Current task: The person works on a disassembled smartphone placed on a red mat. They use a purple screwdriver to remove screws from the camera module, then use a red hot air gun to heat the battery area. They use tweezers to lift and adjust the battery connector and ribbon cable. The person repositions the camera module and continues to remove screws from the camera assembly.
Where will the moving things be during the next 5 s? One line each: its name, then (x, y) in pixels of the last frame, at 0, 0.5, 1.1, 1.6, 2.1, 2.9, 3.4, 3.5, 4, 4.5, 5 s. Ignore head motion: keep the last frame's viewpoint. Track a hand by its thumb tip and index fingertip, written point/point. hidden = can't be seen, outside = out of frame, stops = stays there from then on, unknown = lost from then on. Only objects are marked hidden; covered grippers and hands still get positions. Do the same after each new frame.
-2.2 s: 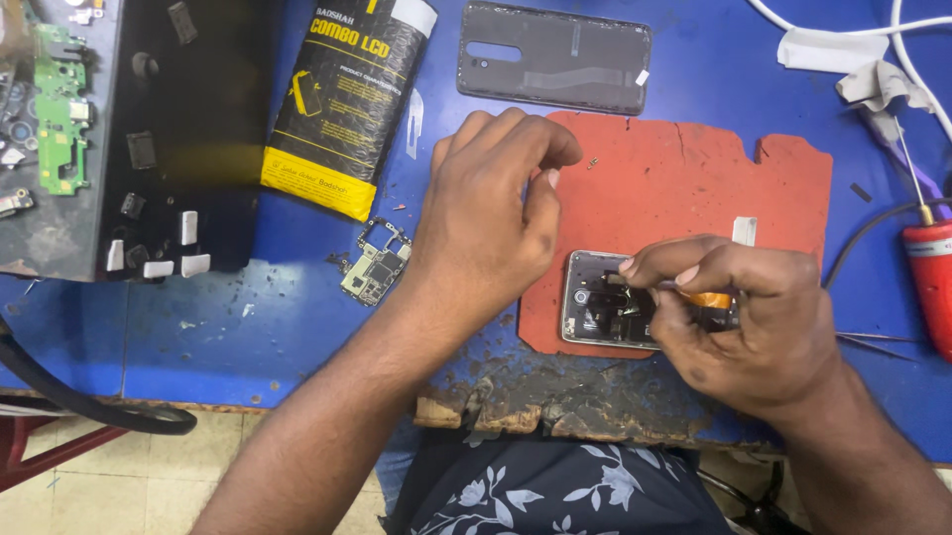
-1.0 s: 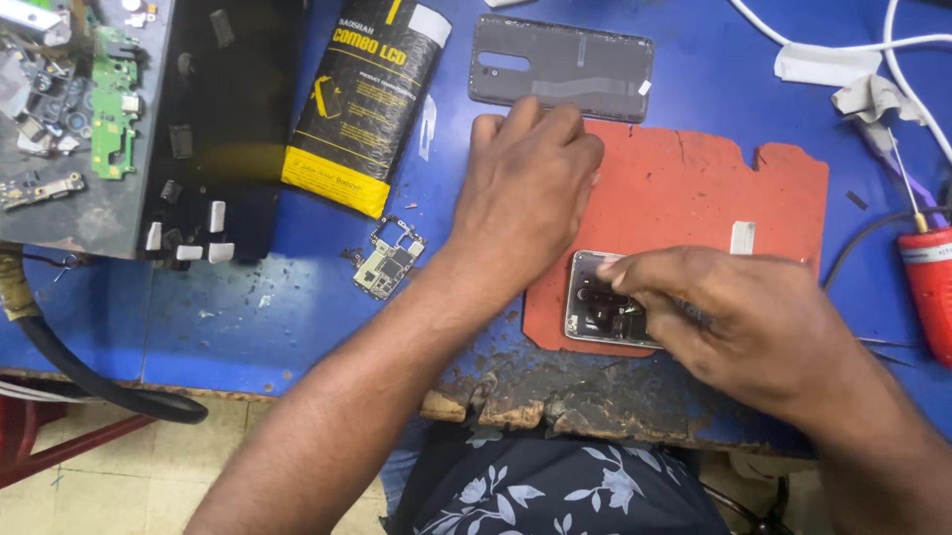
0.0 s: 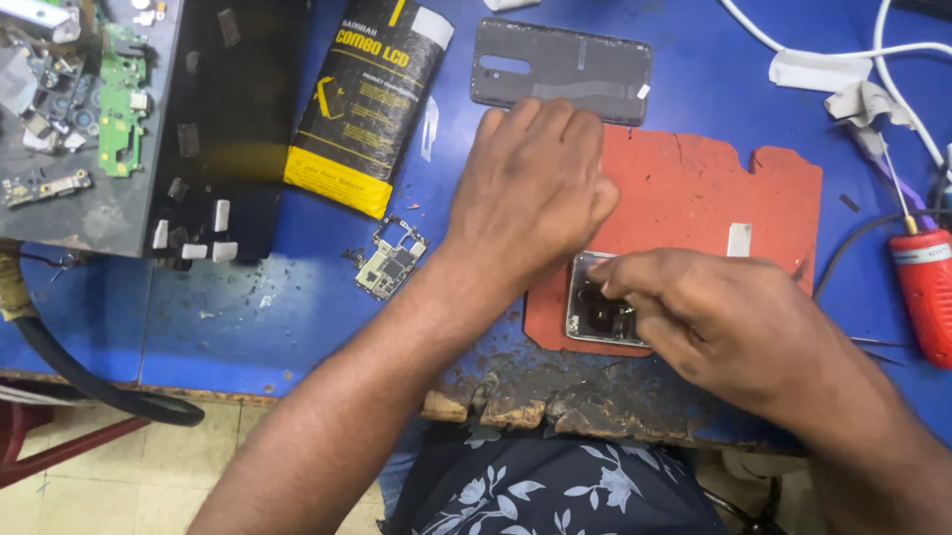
purple precision screwdriver: (643, 294) (767, 229) (764, 230) (731, 245) (669, 317) (651, 317) (647, 322) (658, 313) (657, 320) (780, 245) (759, 235)
left hand: (597, 177)/(584, 159) (617, 196)/(615, 180) (627, 223)/(621, 206) (654, 265)/(623, 219) (639, 203)/(600, 190) (592, 164)/(602, 150) (607, 166)/(607, 155) (612, 178)/(612, 143) (610, 168)/(588, 170) (612, 206)/(616, 197) (618, 221)/(623, 214)
right hand: (629, 313)/(614, 277) (711, 231)/(784, 194) (721, 232)/(818, 213) (693, 256)/(769, 222) (647, 330)/(665, 324) (623, 336)/(647, 304) (622, 329)/(627, 302) (618, 319)/(637, 278) (612, 332)/(630, 300) (729, 250)/(785, 216) (727, 238)/(815, 220)

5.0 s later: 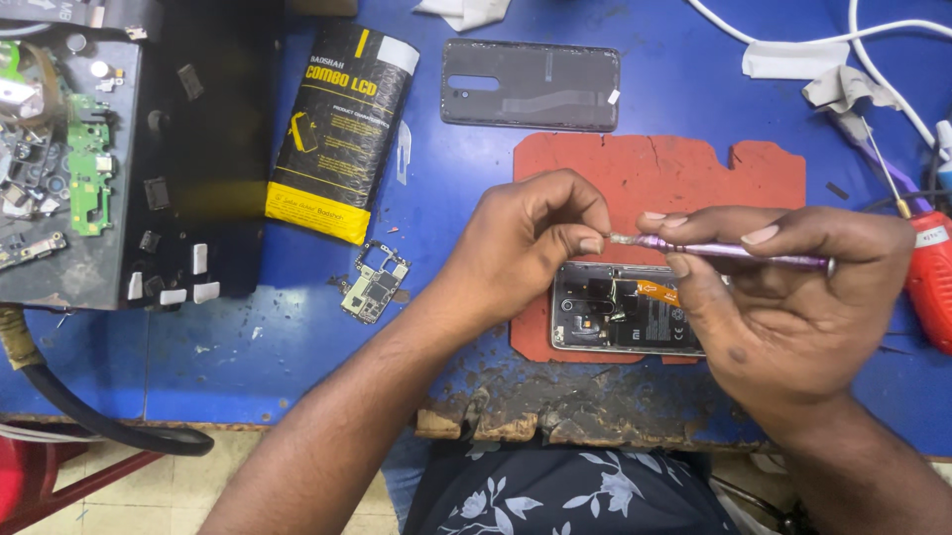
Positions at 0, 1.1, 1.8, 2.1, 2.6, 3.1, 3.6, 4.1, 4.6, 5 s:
purple precision screwdriver: (723, 251) (680, 262) (646, 271) (620, 295) (604, 289) (606, 312) (610, 311) (706, 254) (704, 257) (695, 265)
left hand: (591, 237)/(595, 231) (556, 170)/(546, 185) (551, 162)/(541, 188) (561, 175)/(539, 184) (555, 172)/(538, 180) (546, 166)/(545, 204) (554, 178)/(560, 225) (569, 189)/(578, 237) (578, 194)/(583, 239) (584, 197)/(582, 239)
right hand: (694, 253)/(775, 235) (653, 273)/(720, 230) (625, 286)/(671, 242) (593, 310)/(610, 274) (574, 303)/(589, 264) (583, 323)/(575, 293) (572, 322)/(580, 283) (677, 244)/(773, 232) (677, 247)/(767, 234) (658, 260)/(736, 258)

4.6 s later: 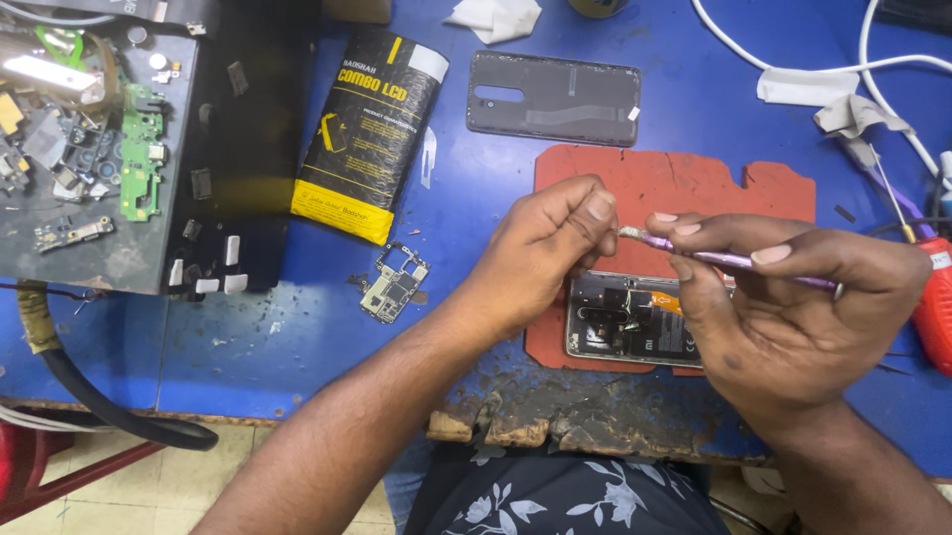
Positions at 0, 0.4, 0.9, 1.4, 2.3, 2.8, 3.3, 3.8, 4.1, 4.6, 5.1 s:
purple precision screwdriver: (729, 260) (717, 269) (653, 329) (646, 346) (639, 337) (625, 328) (637, 328) (758, 262) (751, 269) (750, 270) (739, 258)
left hand: (604, 198)/(604, 241) (610, 200)/(603, 242) (559, 164)/(594, 191) (559, 153)/(586, 174) (584, 201)/(586, 200) (573, 196)/(578, 172) (599, 226)/(609, 189) (625, 255)/(634, 199) (624, 255)/(634, 200) (621, 254)/(631, 199) (631, 270)/(641, 208)
right hand: (701, 250)/(792, 239) (680, 263)/(759, 262) (633, 336)/(675, 313) (620, 347)/(640, 323) (607, 347)/(620, 325) (597, 338)/(615, 294) (609, 345)/(613, 306) (719, 267)/(817, 253) (718, 265)/(817, 251) (717, 267)/(813, 255) (711, 262)/(780, 237)

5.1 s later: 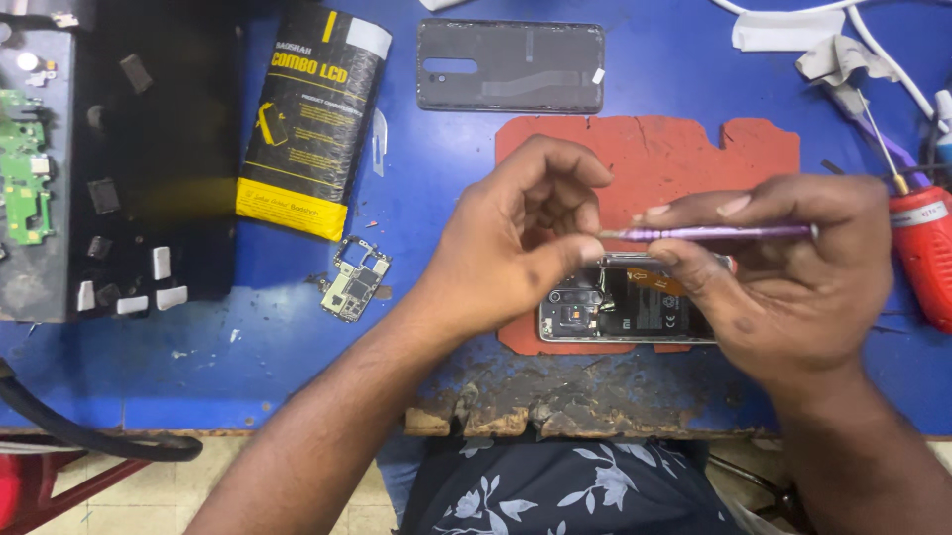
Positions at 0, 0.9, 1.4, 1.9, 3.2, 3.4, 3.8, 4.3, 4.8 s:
purple precision screwdriver: (708, 232) (849, 268) (757, 253) (739, 255) (718, 255) (719, 241) (718, 248) (767, 210) (702, 166)
opened smartphone without back cover: (635, 299) (604, 294) (576, 289) stops
left hand: (596, 250)/(602, 182) (586, 341)/(633, 253) (636, 362)/(658, 261) (641, 363)/(647, 268) (640, 367)/(654, 254) (639, 369)/(652, 255) (645, 363)/(654, 257) (643, 353)/(658, 260) (602, 296)/(599, 178)
right hand: (679, 238)/(752, 205) (806, 267)/(868, 243) (721, 256)/(781, 222) (705, 264)/(747, 240) (682, 266)/(692, 243) (678, 255)/(706, 215) (690, 264)/(713, 236) (736, 214)/(773, 181) (711, 179)/(716, 169)

